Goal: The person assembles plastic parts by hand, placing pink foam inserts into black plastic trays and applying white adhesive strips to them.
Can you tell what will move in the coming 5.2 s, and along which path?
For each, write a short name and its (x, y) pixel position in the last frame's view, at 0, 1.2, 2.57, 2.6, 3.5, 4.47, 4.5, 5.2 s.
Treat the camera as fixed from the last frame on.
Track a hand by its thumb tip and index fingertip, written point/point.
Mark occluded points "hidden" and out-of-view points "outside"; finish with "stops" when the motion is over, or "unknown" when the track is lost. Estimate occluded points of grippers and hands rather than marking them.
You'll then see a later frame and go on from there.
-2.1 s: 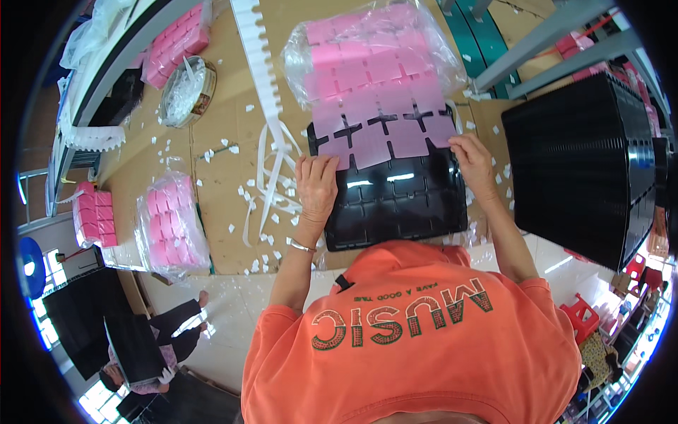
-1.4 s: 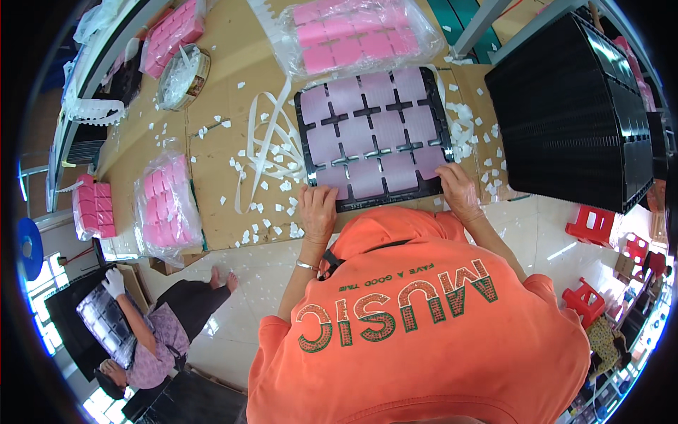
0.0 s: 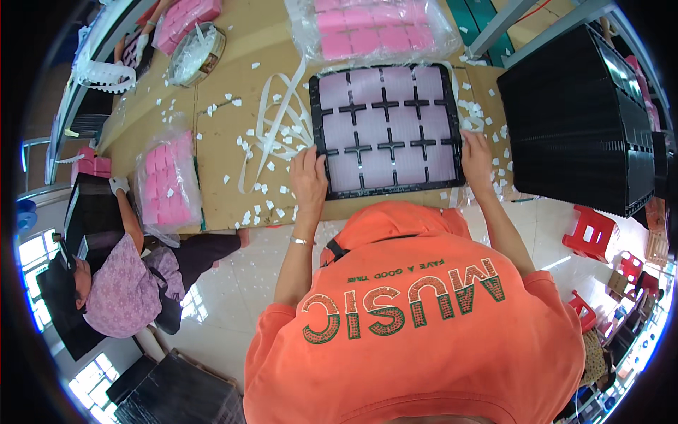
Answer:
pink foam insert sheet: (388, 127) (388, 127) (389, 130) (389, 129) (387, 123) (393, 129) (392, 127) (445, 76)
black plastic tray: (388, 131) (389, 126) (389, 126) (389, 126) (389, 126) (391, 130) (391, 128) (454, 80)
left hand: (322, 158)/(315, 148) (324, 79)/(331, 74) (352, 121)/(337, 100) (352, 118)/(336, 98) (358, 200)/(350, 176) (332, 172)/(325, 171) (332, 172)/(324, 170) (303, 177)/(303, 150)
right hand: (467, 144)/(463, 133) (430, 57)/(430, 57) (424, 108)/(432, 88) (424, 104)/(432, 84) (433, 185)/(442, 162) (465, 158)/(472, 157) (466, 158)/(471, 158) (545, 189)/(551, 180)

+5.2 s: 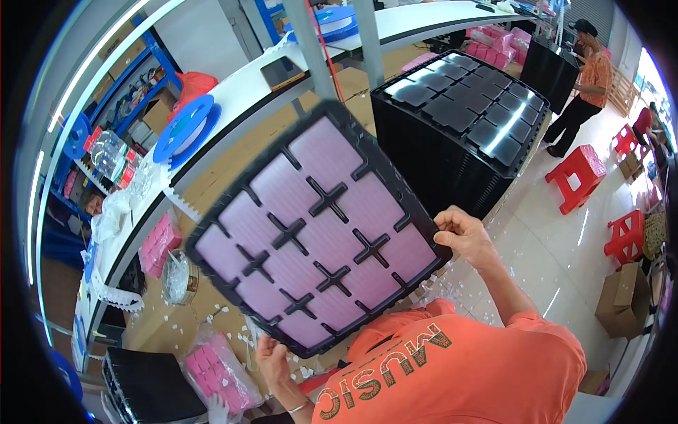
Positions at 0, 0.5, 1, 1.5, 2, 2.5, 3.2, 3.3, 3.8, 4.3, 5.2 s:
pink foam insert sheet: (312, 235) (323, 53) (299, 193) (307, 290) (313, 282) (288, 272) hidden hidden hidden hidden hidden
black plastic tray: (316, 235) (318, 58) (306, 189) (307, 293) (310, 286) (286, 274) (484, 79) (474, 92) (458, 104) (458, 105) (434, 104)
white adhesive tab strip: (182, 204) (182, 204) (182, 204) (182, 204) (182, 204) (182, 204) (182, 204) (182, 204) (182, 204) (182, 204) (210, 202)
left hand: (283, 345)/(273, 328) (236, 205)/(226, 184) (266, 287)/(227, 237) (281, 336)/(263, 329) (311, 340)/(268, 335) (242, 342)/(234, 332) (424, 106)/(434, 99) (433, 117)/(440, 115) (424, 124)/(419, 119) (423, 119)/(417, 117) (241, 245)/(233, 239)
right hand: (435, 237)/(435, 227) outside (401, 66)/(391, 47) (347, 216)/(347, 202) (386, 274)/(373, 226) (379, 216)/(378, 187) (572, 57)/(568, 48) (554, 89)/(560, 78) (534, 102)/(537, 87) (538, 108)/(538, 97) (313, 194)/(308, 181)

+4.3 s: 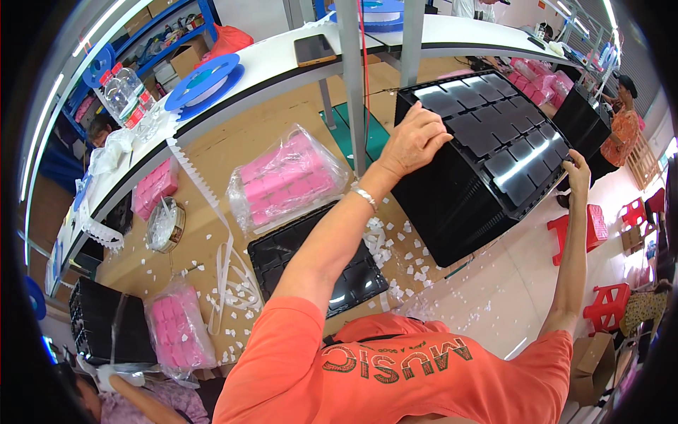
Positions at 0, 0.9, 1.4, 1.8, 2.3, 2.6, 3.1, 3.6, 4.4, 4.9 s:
black plastic tray: (487, 132) (462, 131) stops
white adhesive tab strip: (197, 178) (204, 163) (200, 195) (199, 214) (195, 216) (196, 204) (198, 236) (196, 247) (189, 207) (183, 205)
small white adhesive tab: hidden hidden hidden (240, 249) (271, 258) (262, 258) stops
small white adhesive tab: hidden hidden hidden hidden hidden hidden (206, 260) (288, 311) (283, 314) (283, 314)
small white adhesive tab: hidden hidden hidden hidden hidden hidden hidden hidden (206, 235) (344, 220)
left hand: (448, 137)/(442, 132) (232, 208)/(226, 200) (234, 241)/(239, 236) (220, 240)/(221, 234) (215, 243)/(219, 236) (217, 243)/(222, 237) (209, 239)/(210, 234) (204, 236)/(210, 234) (205, 239)/(204, 234) (195, 241)/(199, 236)
right hand: (564, 160)/(567, 149) (314, 181)/(312, 166) (227, 226)/(232, 227) (247, 239)/(253, 239) (275, 257)/(276, 252) (238, 224)/(238, 224) (227, 247)/(230, 250) (294, 308)/(294, 302) (224, 225)/(230, 226) (346, 217)/(349, 215)

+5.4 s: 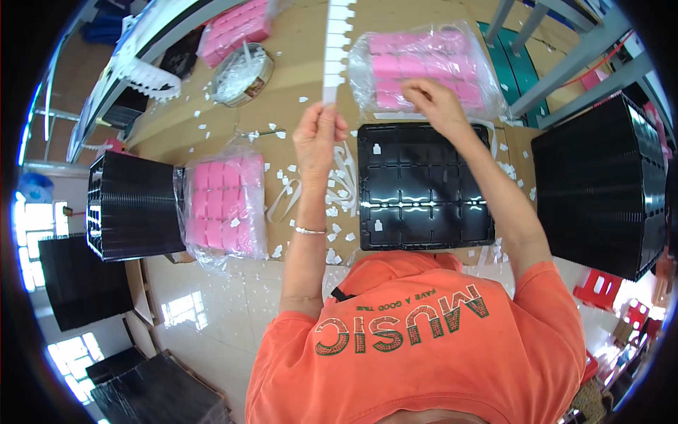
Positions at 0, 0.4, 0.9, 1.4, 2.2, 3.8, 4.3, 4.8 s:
white adhesive tab strip: (337, 51) (345, 41) (385, 130) stops
small white adhesive tab: (378, 225) (378, 225) (378, 225) (378, 225) (375, 222) (375, 226) (377, 233) (379, 239)
small white adhesive tab: hidden (354, 73) (490, 222) (473, 224) (475, 222) hidden hidden hidden
left hand: (333, 107)/(338, 104) (333, 100)/(332, 95) (302, 153)/(288, 139) (362, 223)/(351, 202) (371, 221)/(370, 212) (371, 223)/(371, 222) (370, 232)/(370, 225) (370, 241)/(373, 239)
right hand: (409, 98)/(408, 92) (353, 85)/(361, 91) (492, 218)/(495, 215) (476, 216)/(476, 209) (480, 224)/(479, 214) (506, 248)/(504, 244) (499, 218)/(498, 209) (490, 229)/(488, 220)

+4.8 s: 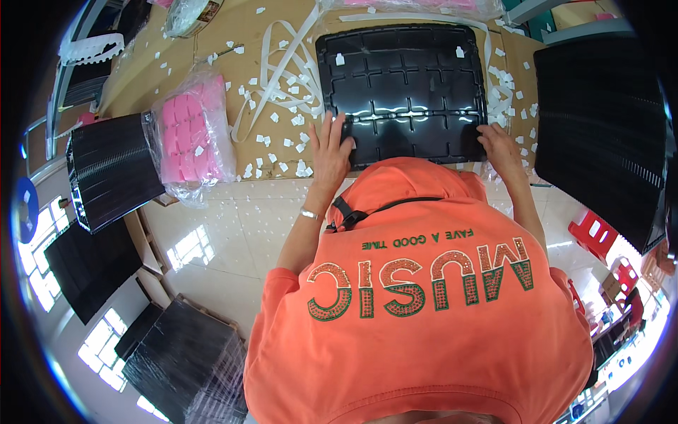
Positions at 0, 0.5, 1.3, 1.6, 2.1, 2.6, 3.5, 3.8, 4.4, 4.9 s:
black plastic tray: (403, 95) (403, 96) (405, 100) (403, 99) (403, 99) (405, 99) (404, 97) (401, 93) (419, 97) (416, 104)
plastic bag of pink foam sheets: (409, 5) (409, 5) (409, 5) (409, 5) (409, 5) (409, 5) (409, 5) (409, 5) (409, 5) outside
left hand: (345, 147)/(348, 145) (309, 103)/(305, 97) (335, 66)/(337, 60) (338, 65)/(339, 59) (338, 62)/(339, 59) (340, 60)/(339, 59) (330, 115)/(325, 116) (338, 121)/(327, 117) (346, 74)/(341, 62) (358, 2)/outside
right hand: (484, 139)/(482, 129) (481, 67)/(480, 62) (467, 52)/(464, 50) (469, 54)/(462, 49) (467, 55)/(464, 51) (469, 61)/(468, 59) (476, 93)/(485, 82) (477, 95)/(485, 86) (497, 80)/(494, 73) (467, 2)/outside

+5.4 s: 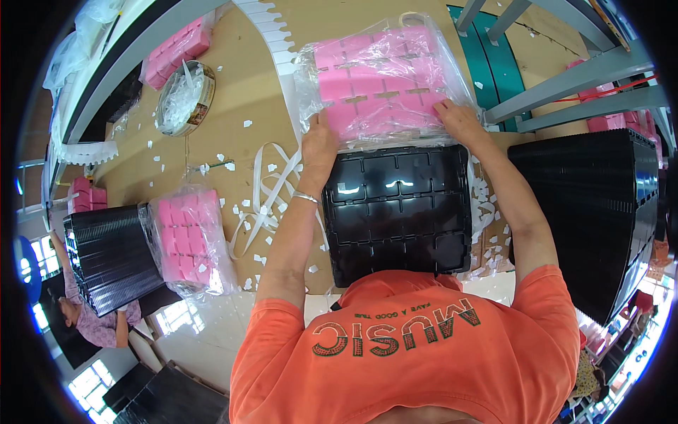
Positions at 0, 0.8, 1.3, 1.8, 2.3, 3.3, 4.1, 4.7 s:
pink foam insert sheet: hidden hidden (383, 70) (369, 54) (366, 50) (392, 191) (398, 212) (399, 215)
plastic bag of pink foam sheets: (381, 85) (380, 60) stops
left hand: (330, 128)/(322, 112) (337, 92)/(336, 85) (336, 79)/(334, 79) (325, 69)/(332, 64) (319, 51)/(318, 47) (335, 247)/(342, 242) (338, 263)/(344, 258) (362, 273)/(355, 261)
right hand: (444, 124)/(437, 107) (436, 92)/(433, 78) (438, 82)/(437, 70) (391, 69)/(393, 55) (410, 76)/(410, 53) (461, 234)/(458, 229) (458, 256)/(455, 252) (461, 256)/(455, 243)

